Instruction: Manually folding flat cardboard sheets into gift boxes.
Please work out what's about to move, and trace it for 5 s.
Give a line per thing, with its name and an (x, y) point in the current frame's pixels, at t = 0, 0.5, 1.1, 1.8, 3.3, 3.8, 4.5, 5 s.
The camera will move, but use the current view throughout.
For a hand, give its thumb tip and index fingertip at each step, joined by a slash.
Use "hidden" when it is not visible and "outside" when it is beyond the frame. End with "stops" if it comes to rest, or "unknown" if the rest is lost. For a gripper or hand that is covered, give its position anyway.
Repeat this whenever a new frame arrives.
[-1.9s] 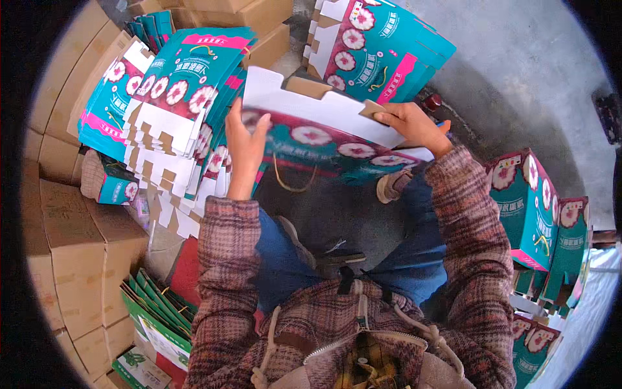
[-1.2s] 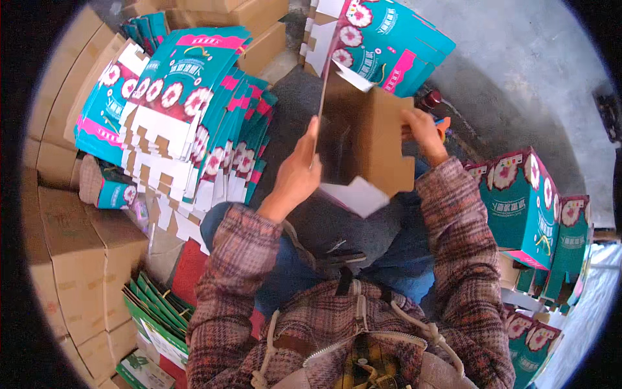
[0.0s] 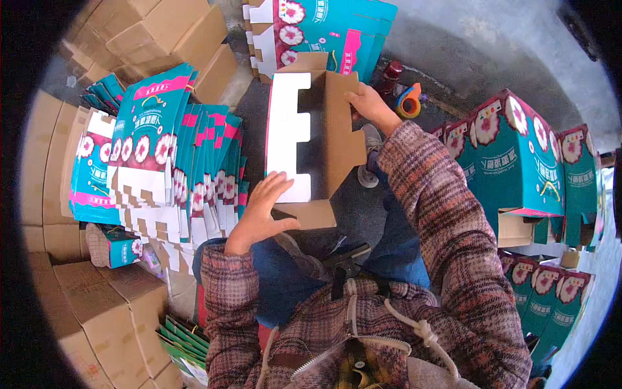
teal and pink cardboard gift box: (311, 138) (308, 129) (301, 135) (296, 155) (300, 156) (301, 162) (287, 134) (326, 165)
left hand: (300, 219)/(290, 179) (283, 191)/(274, 168) (312, 196)/(303, 175) (277, 202)/(258, 184) unknown
right hand: (345, 90)/(342, 89) (338, 95)/(335, 97) (334, 103)/(338, 95) (333, 117)/(334, 108) (336, 162)/(320, 139) (345, 92)/(344, 99) (376, 82)/(365, 101) (373, 126)/(369, 122)

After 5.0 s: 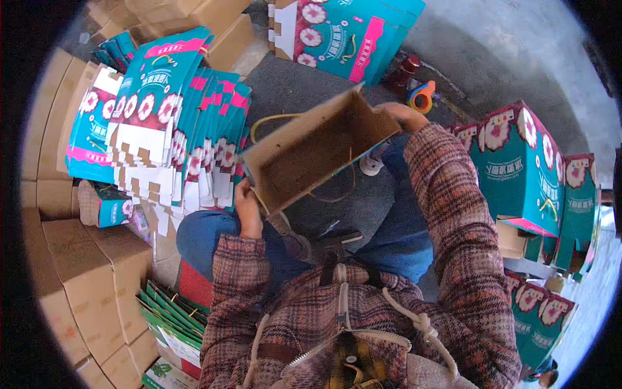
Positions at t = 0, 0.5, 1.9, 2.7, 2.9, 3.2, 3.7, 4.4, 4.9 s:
teal and pink cardboard gift box: (316, 151) (298, 157) (300, 167) (296, 139) (363, 103) (538, 149) (528, 177) (528, 197) (534, 200)
stack of assembled teal gift boxes: (505, 173) (505, 173) (505, 173) (505, 173) (505, 173) (505, 173) (505, 173) (453, 190) (451, 189)
left hand: (246, 190)/(243, 182) (269, 183)/(262, 183) (272, 192)/(252, 179) (253, 178)/(254, 174) (282, 159)/(278, 147) (504, 194)/(510, 139) (495, 201)/(514, 165) (394, 177)/(390, 159) (394, 175)/(393, 159)
right hand: (365, 116)/(362, 112) (321, 116)/(329, 116) (353, 161)/(350, 138) (342, 118)/(362, 91) (453, 143)/(493, 112) (585, 229)/(584, 212) (552, 250)/(550, 242) (456, 221)/(444, 212) (452, 218)/(441, 211)

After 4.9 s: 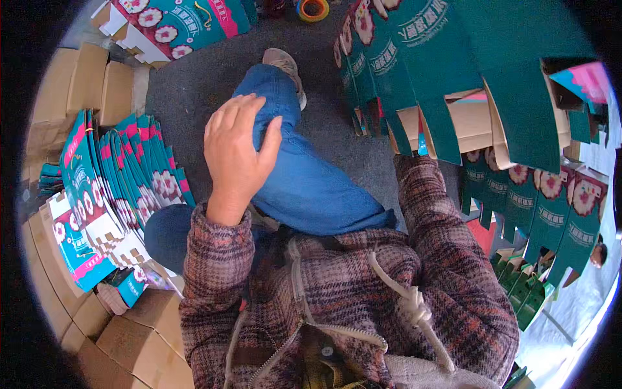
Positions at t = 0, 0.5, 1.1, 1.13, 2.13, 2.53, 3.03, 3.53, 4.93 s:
teal and pink cardboard gift box: (530, 73) (551, 39) (549, 126) (548, 139) (562, 246) (562, 242) (560, 244) (555, 239) (577, 227)
stack of assembled teal gift boxes: (408, 83) (407, 75) (413, 136) (414, 142) (439, 190) (437, 193) (458, 205) (468, 202) (496, 214)
left hand: (274, 117)/(262, 98) (270, 124)/(261, 96) (294, 139)/(286, 108) (295, 139)/(286, 106) (435, 201)/(462, 158) (370, 168)/(385, 127) (362, 172)/(375, 139) (355, 182)/(370, 156) (306, 177)/(301, 166)
right hand: (428, 116)/(412, 111) (432, 121)/(417, 117) (417, 153)/(402, 147) (415, 154)/(401, 149) (438, 232)/(430, 226) (413, 235)/(404, 232) (429, 176)/(419, 172) (435, 172)/(426, 170) (291, 131)/(280, 139)

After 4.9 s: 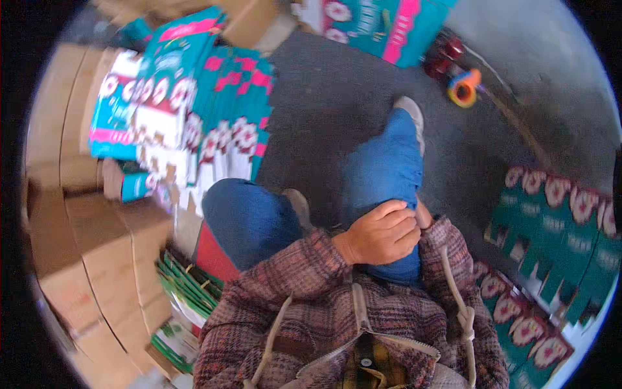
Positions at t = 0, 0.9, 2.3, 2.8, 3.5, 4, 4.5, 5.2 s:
teal and pink cardboard gift box: (170, 83) (147, 99) (241, 75) (304, 125) (374, 110) (370, 117) (362, 119) (362, 128)
left hand: (412, 238)/(417, 230) (175, 116)/(180, 108) (157, 123)/(154, 108) (239, 79)/(228, 57) (311, 131)/(299, 87) (328, 186)/(336, 133) (333, 200)/(343, 150) (358, 198)/(349, 170)
right hand: (407, 187)/(388, 183) (410, 167)/(405, 169) (421, 177)/(418, 168) (397, 124)/(404, 118) (425, 57)/(421, 65) (424, 51)/(425, 39) (394, 38)/(402, 21) (382, 62)/(386, 61)

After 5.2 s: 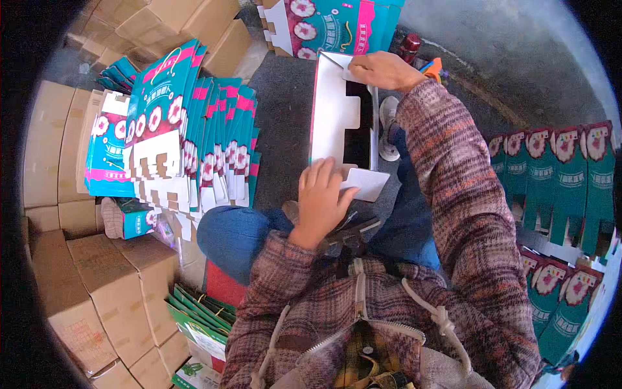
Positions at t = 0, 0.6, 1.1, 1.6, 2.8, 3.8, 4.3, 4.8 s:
teal and pink cardboard gift box: (347, 126) (348, 129) (344, 128) (310, 129) (317, 134) (339, 162) (341, 158) (343, 158)
left hand: (354, 189)/(342, 166) (344, 175)/(336, 162) (372, 185)/(368, 163) (293, 169)/(268, 154) (242, 166)/(260, 160) (255, 172)/(270, 158) (282, 170)/(286, 166) (299, 175)/(292, 171)
right hand: (354, 70)/(358, 69) (385, 68)/(369, 62) (372, 66)/(367, 60) (349, 88)/(350, 84) (368, 62)/(367, 66) (389, 95)/(383, 110) (382, 127)/(388, 120) (381, 99)/(391, 110)

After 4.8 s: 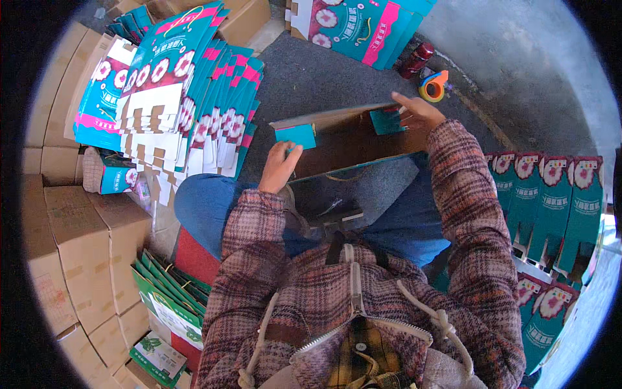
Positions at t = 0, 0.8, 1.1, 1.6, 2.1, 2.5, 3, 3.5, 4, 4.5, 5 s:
teal and pink cardboard gift box: (345, 139) (344, 143) (345, 143) (353, 145) (341, 108) (333, 110) (404, 81) (448, 154) (443, 159) (454, 161) (447, 131)
left hand: (300, 146)/(292, 143) (301, 162)/(287, 144) (302, 160)/(289, 146) (302, 144)/(295, 148) (299, 138)/(287, 125) (297, 144)/(285, 133) (342, 94)/(337, 90) (406, 161)/(408, 154) (404, 163)/(407, 165) (362, 139)/(363, 137) (240, 150)/(225, 141)
right hand: (393, 92)/(397, 106) (396, 129)/(407, 104) (394, 153)/(397, 139) (393, 132)/(412, 117) (389, 116)/(403, 105) (381, 128)/(393, 117) (457, 73)/(471, 64) (461, 204)/(471, 198) (442, 205)/(434, 204) (454, 182)/(445, 181) (448, 144)/(439, 142)

